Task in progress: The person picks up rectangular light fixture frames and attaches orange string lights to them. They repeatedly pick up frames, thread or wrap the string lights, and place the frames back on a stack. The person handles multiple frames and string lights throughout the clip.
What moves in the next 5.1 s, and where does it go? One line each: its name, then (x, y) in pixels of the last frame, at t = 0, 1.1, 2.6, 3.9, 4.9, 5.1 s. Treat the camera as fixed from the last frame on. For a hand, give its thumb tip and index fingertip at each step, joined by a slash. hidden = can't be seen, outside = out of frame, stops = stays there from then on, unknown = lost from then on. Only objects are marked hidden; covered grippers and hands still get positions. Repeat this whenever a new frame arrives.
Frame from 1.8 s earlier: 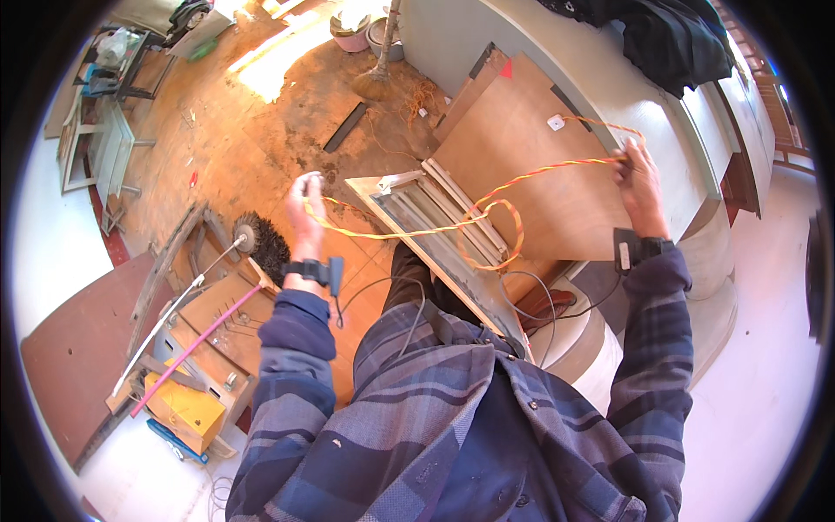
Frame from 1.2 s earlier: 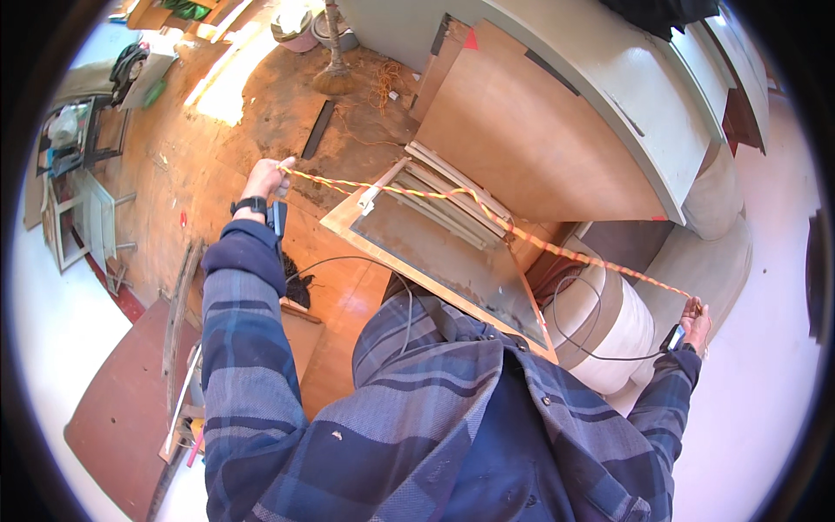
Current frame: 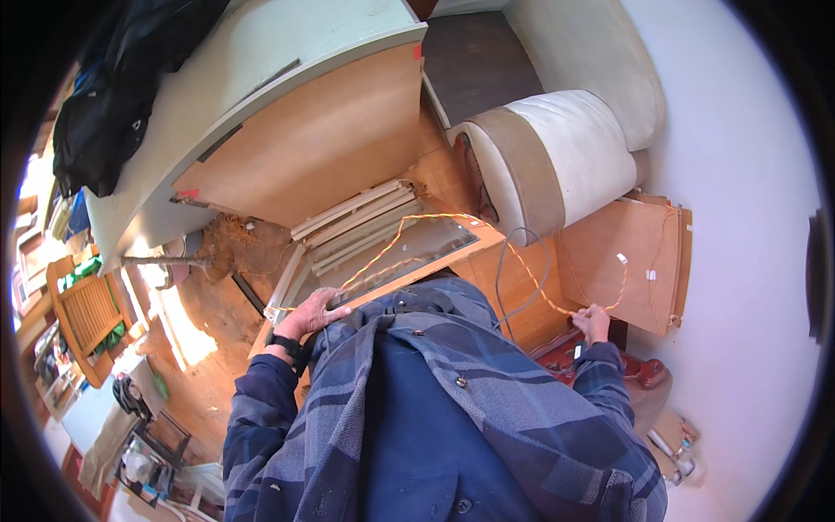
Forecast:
wood-framed rectangular light panel with white tubes: (378, 261) (375, 214) (348, 259) (331, 252) (346, 250) (355, 251)
orange twisted cord with white plug: (476, 219) (477, 248) (289, 311) (319, 297) (338, 307) (339, 303)
left hand: (351, 311)/(342, 293) (321, 241)/(313, 231) (363, 281)/(348, 270) (342, 302)/(324, 281) (281, 346)/(286, 341) (276, 343)/(280, 336)
right hand: (590, 305)/(588, 308) (514, 290)/(509, 287) (257, 343)/(252, 332) (362, 266)/(336, 255) (381, 274)/(364, 238) (381, 271)/(374, 245)

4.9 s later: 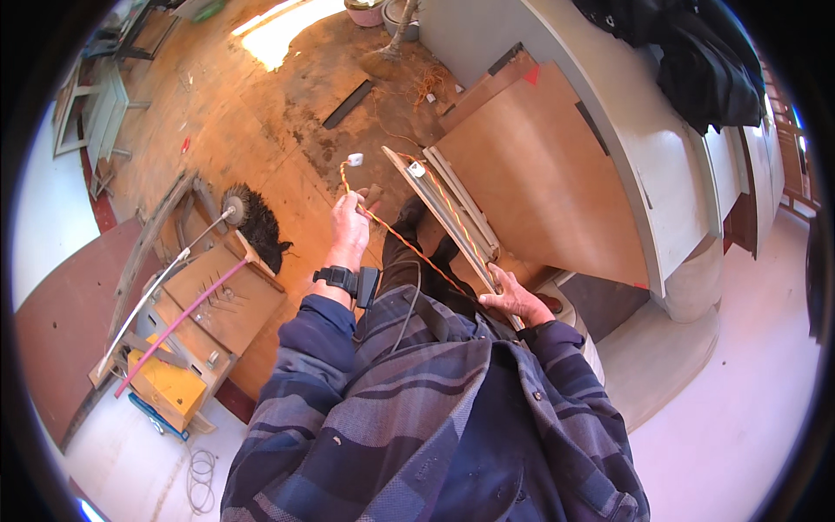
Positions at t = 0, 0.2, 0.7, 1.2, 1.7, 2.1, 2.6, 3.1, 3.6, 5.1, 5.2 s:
wood-framed rectangular light panel with white tubes: (450, 228) (450, 238) (424, 236) (422, 240) (422, 240) (422, 240) (443, 244) (443, 237) (444, 246) (451, 254) (453, 260)
orange twisted cord with white plug: (424, 257) (421, 251) (429, 236) (409, 222) (415, 230) (451, 224) (476, 274) (466, 259) (447, 251) (468, 297) (468, 298)
left hand: (350, 190)/(360, 197) (346, 178)/(356, 181) (333, 142)/(339, 144) (368, 146)/(376, 151) (391, 142)/(397, 151) (398, 131)/(400, 139) (393, 90)/(391, 94) (365, 97)/(359, 99) (415, 123)/(414, 128) (426, 226)/(448, 228) (428, 223)/(441, 224)
right hand: (478, 302)/(490, 265) (483, 303)/(485, 275) (454, 276)/(458, 280) (440, 244)/(437, 247) (445, 240)/(439, 246) (478, 258)/(470, 259) (485, 277)/(482, 276) (473, 267)/(480, 273) (441, 251)/(455, 262) (447, 247)/(456, 238) (447, 247)/(456, 239)

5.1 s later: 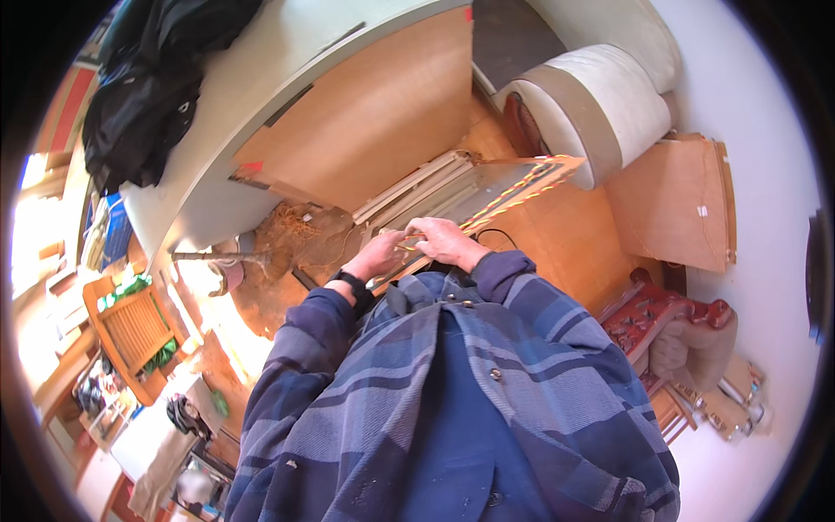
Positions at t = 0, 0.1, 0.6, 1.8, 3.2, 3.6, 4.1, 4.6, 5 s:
orange twisted cord with white plug: (476, 219) (478, 219) (483, 214) (474, 221) (482, 223) (480, 225) (474, 227) (471, 229) (459, 231)
left hand: (403, 256)/(407, 233) (401, 253)/(404, 238) (398, 249)/(389, 248) (385, 262)/(388, 255) (378, 269)/(389, 266) (376, 273)/(373, 273) (363, 275)/(367, 266) (355, 277)/(352, 276) (342, 285)/(341, 292)
right hand: (418, 244)/(411, 233) (418, 244)/(413, 233) (421, 245)/(414, 232) (424, 245)/(421, 235) (430, 261)/(424, 257) (421, 255)/(417, 251) (417, 252)/(412, 247) (422, 250)/(415, 246) (428, 249)/(422, 242)

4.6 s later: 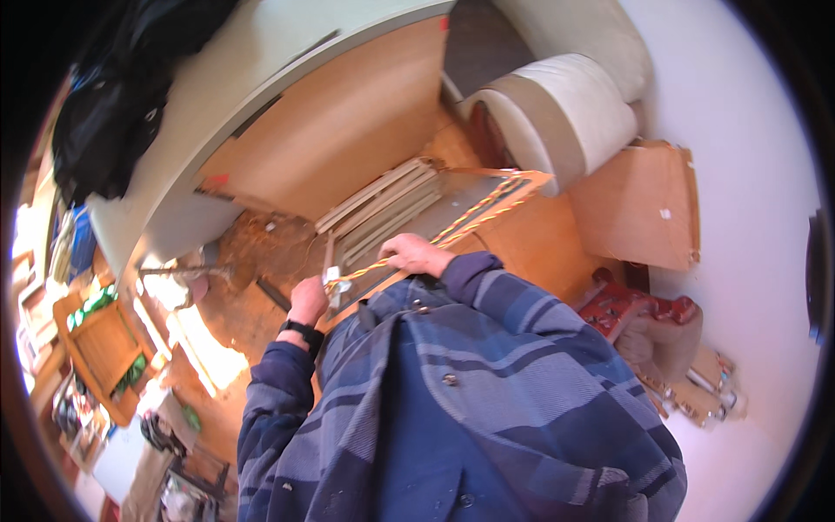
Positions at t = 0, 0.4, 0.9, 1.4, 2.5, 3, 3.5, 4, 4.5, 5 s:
wood-framed rectangular light panel with white tubes: (417, 228) (403, 237) (403, 232) (414, 225) (422, 206) (425, 198) (416, 192) (419, 187) (398, 212) (399, 224)
orange twisted cord with white plug: (437, 240) (426, 244) (425, 240) (429, 232) (443, 185) (461, 189) (451, 173) (442, 166) (415, 185) (409, 206)
left hand: (322, 290)/(319, 289) (312, 300)/(310, 307) (325, 278)/(325, 264) (386, 293)/(380, 265) (365, 272)/(363, 254) (361, 264)/(359, 250) (350, 251)/(348, 238) (347, 244)/(344, 231) (379, 248)/(360, 234) (389, 263)/(373, 248)
right hand: (389, 263)/(382, 259) (395, 262)/(389, 255) (395, 267)/(390, 261) (397, 257)/(405, 251) (519, 165)/(514, 171) (507, 199)/(504, 201) (496, 174)/(516, 162) (487, 169)/(494, 150) (474, 200)/(473, 184) (473, 225)/(466, 219)

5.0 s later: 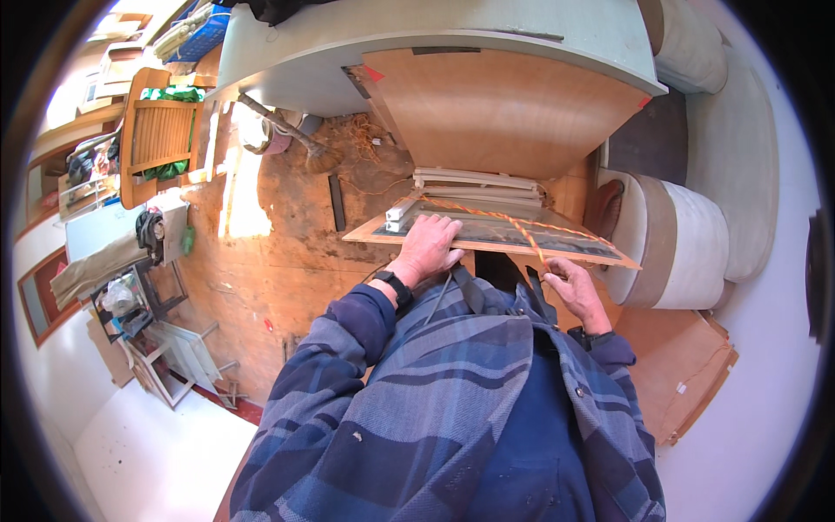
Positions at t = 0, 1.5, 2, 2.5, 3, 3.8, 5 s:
wood-framed rectangular light panel with white tubes: (493, 228) (500, 223) (522, 230) (509, 226) (498, 243) (491, 256) (550, 372)
orange twisted cord with white plug: (511, 221) (515, 217) (528, 220) (504, 219) (502, 229) (497, 251) (559, 372)
left hand: (461, 252)/(458, 229) (454, 240)/(455, 225) (457, 243)/(452, 226) (376, 213)/(360, 216) (365, 237)/(344, 249) (349, 237)/(329, 252) (493, 294)/(466, 279)
right hand: (548, 277)/(546, 267) (562, 279)/(575, 268) (624, 275)/(623, 277) (606, 256)/(608, 259) (602, 263)/(607, 270) (592, 313)/(594, 325) (567, 438)/(562, 438)

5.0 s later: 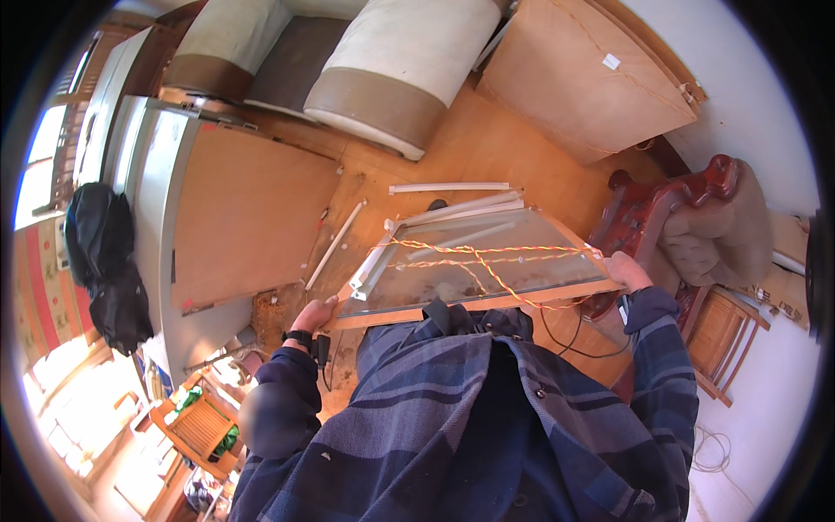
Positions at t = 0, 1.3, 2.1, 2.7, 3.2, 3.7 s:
wood-framed rectangular light panel with white tubes: (467, 264) (544, 197) (536, 167) (541, 168) (541, 166) (550, 139)
orange twisted cord with white plug: (475, 252) (566, 183) (570, 153) (574, 153) (567, 148) (584, 119)
left hand: (336, 297)/(325, 311) (427, 198)/(403, 216) (448, 93)/(418, 104) (450, 106)/(423, 119) (443, 101)/(415, 110) (473, 48)/(447, 49)
right hand: (605, 264)/(608, 268) (655, 218)/(655, 226) (640, 237)/(638, 247) (645, 222)/(645, 234) (640, 219)/(637, 224) (644, 200)/(643, 212)

